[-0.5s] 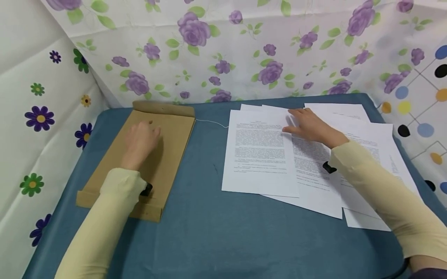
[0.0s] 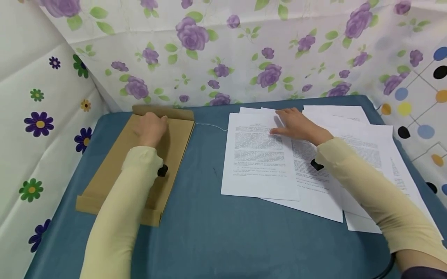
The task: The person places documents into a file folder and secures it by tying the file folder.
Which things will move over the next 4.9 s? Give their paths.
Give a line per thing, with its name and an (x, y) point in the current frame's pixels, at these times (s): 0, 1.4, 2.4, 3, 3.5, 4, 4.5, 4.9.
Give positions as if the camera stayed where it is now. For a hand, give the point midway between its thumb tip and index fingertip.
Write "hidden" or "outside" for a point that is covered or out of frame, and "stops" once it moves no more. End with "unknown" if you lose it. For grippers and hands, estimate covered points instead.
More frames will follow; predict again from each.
brown paper file envelope: (141, 165) (141, 161) (137, 163) (140, 164) (151, 158) (162, 150) (165, 145) (162, 147)
printed white sheet: (260, 154) (260, 154) (260, 154) (259, 154) (258, 154) (270, 153) (287, 149) (301, 132)
left hand: (161, 124) (167, 118) (181, 132) (184, 134) (200, 130) (213, 136) (208, 144) (207, 150)
right hand: (270, 123) (266, 127) (267, 127) (267, 126) (277, 119) (298, 122) (313, 121) (332, 112)

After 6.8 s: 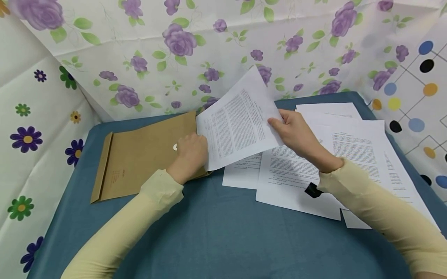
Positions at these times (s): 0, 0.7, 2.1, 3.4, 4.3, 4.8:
printed white sheet: (233, 126) (213, 137) (212, 142) (215, 144) (211, 146) (209, 146)
right hand: (262, 117) (239, 133) (218, 144) (216, 146) (205, 155) (204, 156)

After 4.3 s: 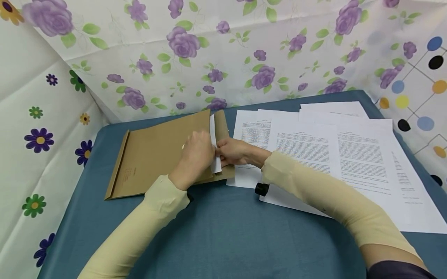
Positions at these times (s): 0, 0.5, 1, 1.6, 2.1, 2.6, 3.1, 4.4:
right hand: (209, 155) (208, 156) (209, 160) (218, 145) (257, 131) (293, 113) (308, 112) (296, 133)

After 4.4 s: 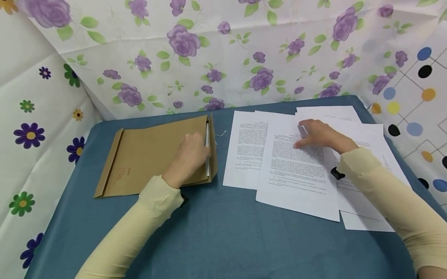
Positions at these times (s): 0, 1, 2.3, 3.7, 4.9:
printed white sheet: (298, 164) (298, 165) (317, 145) (268, 102) (258, 134)
right hand: (292, 135) (294, 135) (334, 117) (300, 91) (281, 117)

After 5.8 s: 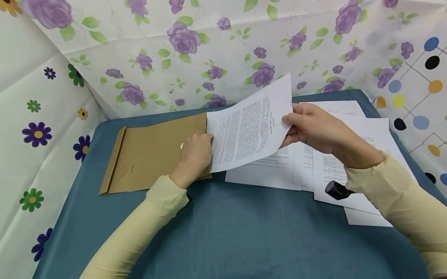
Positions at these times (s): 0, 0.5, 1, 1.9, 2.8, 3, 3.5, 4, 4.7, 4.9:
printed white sheet: (248, 133) (246, 131) (235, 132) (221, 138) (217, 142) (217, 142) (220, 144) (218, 146) stops
right hand: (271, 118) (272, 123) (261, 124) (244, 131) (218, 134) (216, 138) (221, 141) (215, 144) (213, 148) (212, 147)

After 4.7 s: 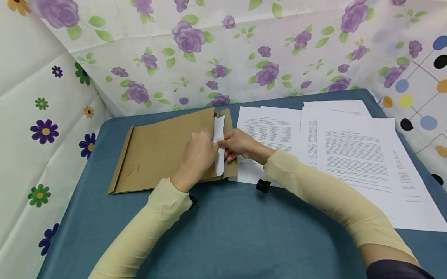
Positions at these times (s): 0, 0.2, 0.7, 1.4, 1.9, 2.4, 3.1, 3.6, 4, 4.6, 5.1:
right hand: (217, 147) (215, 146) (213, 143) (213, 141) (213, 140) (214, 139) (219, 132) (235, 128) (249, 128) (281, 124) (312, 122)

